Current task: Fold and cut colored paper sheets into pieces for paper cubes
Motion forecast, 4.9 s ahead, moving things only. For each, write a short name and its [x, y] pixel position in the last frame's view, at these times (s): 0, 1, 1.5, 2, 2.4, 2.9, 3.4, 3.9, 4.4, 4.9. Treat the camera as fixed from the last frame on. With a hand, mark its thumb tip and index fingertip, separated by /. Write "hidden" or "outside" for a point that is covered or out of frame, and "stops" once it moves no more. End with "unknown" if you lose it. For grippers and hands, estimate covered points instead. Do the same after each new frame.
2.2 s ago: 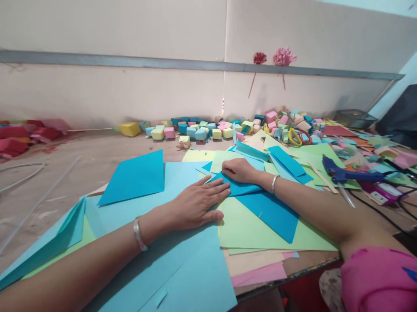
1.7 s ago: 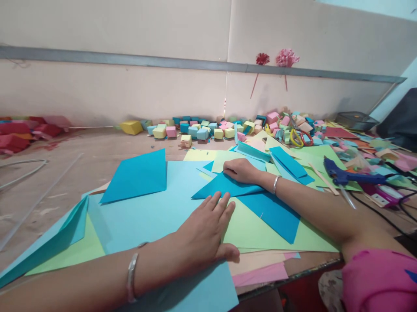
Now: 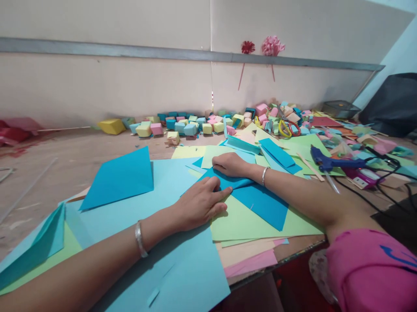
small blue origami paper square: [220, 179] [216, 175] [214, 174] [213, 178] [216, 181] [217, 175] [212, 163] [199, 149] [197, 158] [196, 159]
left hand: [228, 206]/[233, 191] [242, 201]/[242, 186] [252, 200]/[253, 182] [238, 204]/[237, 185] [204, 209]/[205, 193] [193, 178]/[184, 168] [191, 168]/[184, 164] [185, 161]/[171, 154] [189, 167]/[182, 170] [186, 163]/[182, 169]
right hand: [214, 166]/[215, 168] [215, 164]/[216, 168] [215, 164]/[216, 168] [214, 165]/[215, 167] [214, 166]/[215, 168] [217, 156]/[219, 159] [224, 143]/[218, 147] [216, 157]/[218, 158] [216, 153]/[215, 157] [216, 161]/[213, 153]

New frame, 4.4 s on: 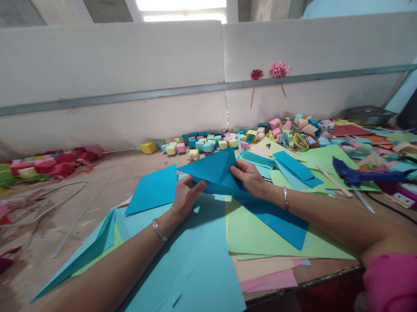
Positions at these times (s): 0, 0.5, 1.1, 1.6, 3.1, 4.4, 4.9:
small blue origami paper square: [214, 172] [214, 173] [214, 172] [218, 171] [219, 180] [221, 191] [222, 192]
left hand: [208, 180]/[202, 183] [205, 176]/[202, 182] [199, 181]/[201, 173] [198, 174]/[203, 180] [200, 175]/[201, 177] [203, 188]/[210, 187] [206, 189]/[211, 189]
right hand: [231, 167]/[230, 171] [231, 174]/[229, 167] [237, 175]/[227, 157] [232, 170]/[235, 172] [235, 167]/[235, 168] [239, 179]/[235, 176] [239, 180]/[233, 180]

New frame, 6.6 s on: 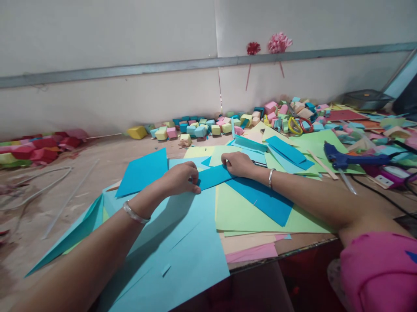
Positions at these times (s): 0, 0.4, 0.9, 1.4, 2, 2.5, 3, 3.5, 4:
small blue origami paper square: [213, 177] [211, 177] [218, 173] [220, 173] [216, 174] [224, 173] [223, 173] [213, 165] [213, 156]
left hand: [201, 191]/[194, 186] [193, 188]/[197, 184] [224, 180]/[205, 178] [217, 177]/[212, 173] [222, 185]/[226, 167] [222, 187]/[226, 166] [222, 186]/[228, 171] [196, 154]/[199, 153] [198, 157]/[195, 151]
right hand: [229, 164]/[224, 165] [229, 164]/[223, 165] [228, 165]/[223, 165] [228, 164]/[224, 164] [218, 179]/[224, 175] [241, 176]/[242, 170] [229, 157]/[230, 157] [229, 151]/[227, 147] [229, 147]/[232, 149]

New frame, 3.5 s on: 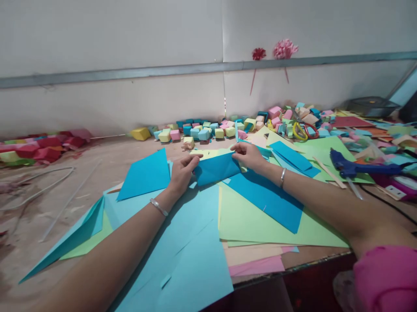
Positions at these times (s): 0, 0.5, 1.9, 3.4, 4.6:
small blue origami paper square: [216, 169] [217, 160] [220, 165] [222, 175] [224, 175]
left hand: [201, 158]/[203, 157] [202, 161]/[199, 154] [203, 163]/[202, 164] [211, 178]/[213, 181] [220, 181]/[214, 179]
right hand: [233, 155]/[231, 151] [234, 151]/[236, 153] [236, 151]/[236, 154] [236, 161]/[235, 162] [236, 162]/[236, 162]

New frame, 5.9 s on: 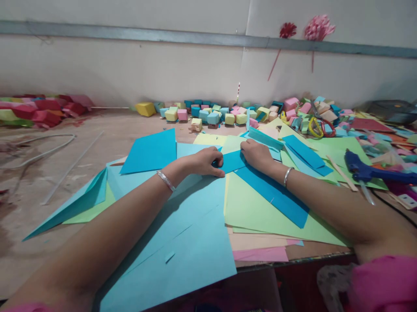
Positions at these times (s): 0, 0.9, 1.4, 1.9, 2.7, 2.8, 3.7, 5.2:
small blue origami paper square: [231, 161] [230, 162] [232, 160] [225, 159] [233, 160] [233, 158] [234, 158] [228, 147]
left hand: [225, 175]/[220, 169] [225, 167]/[220, 169] [229, 170]/[235, 162] [230, 172]/[230, 150] [230, 173]/[229, 151] [230, 172]/[231, 149] [230, 172]/[233, 150] [216, 145]/[213, 145]
right hand: [244, 149]/[244, 151] [245, 150]/[243, 150] [248, 147]/[245, 147] [229, 157]/[231, 153] [251, 160]/[251, 161] [246, 158]/[249, 160] [245, 148]/[245, 147] [244, 144]/[245, 140]

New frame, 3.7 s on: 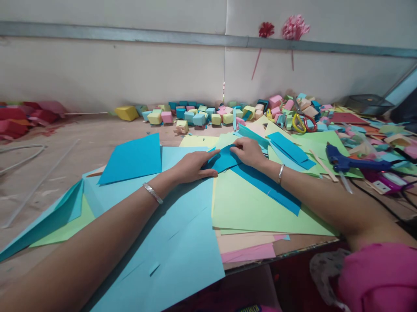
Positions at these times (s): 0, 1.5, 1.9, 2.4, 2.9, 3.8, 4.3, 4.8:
small blue origami paper square: [222, 159] [214, 149] [216, 157] [219, 155] [220, 155] [216, 157] [216, 156] [215, 149]
left hand: [218, 173]/[221, 151] [201, 148]/[199, 148] [205, 156]/[211, 158] [211, 162]/[222, 163] [211, 161]/[225, 161] [195, 167]/[214, 167] [194, 168]/[211, 167] [179, 158]/[192, 154]
right hand: [232, 148]/[232, 147] [230, 145]/[232, 141] [230, 156]/[229, 147] [230, 163]/[230, 166] [238, 165]/[236, 169] [239, 166]/[236, 171] [234, 149]/[233, 147] [236, 142]/[234, 141]

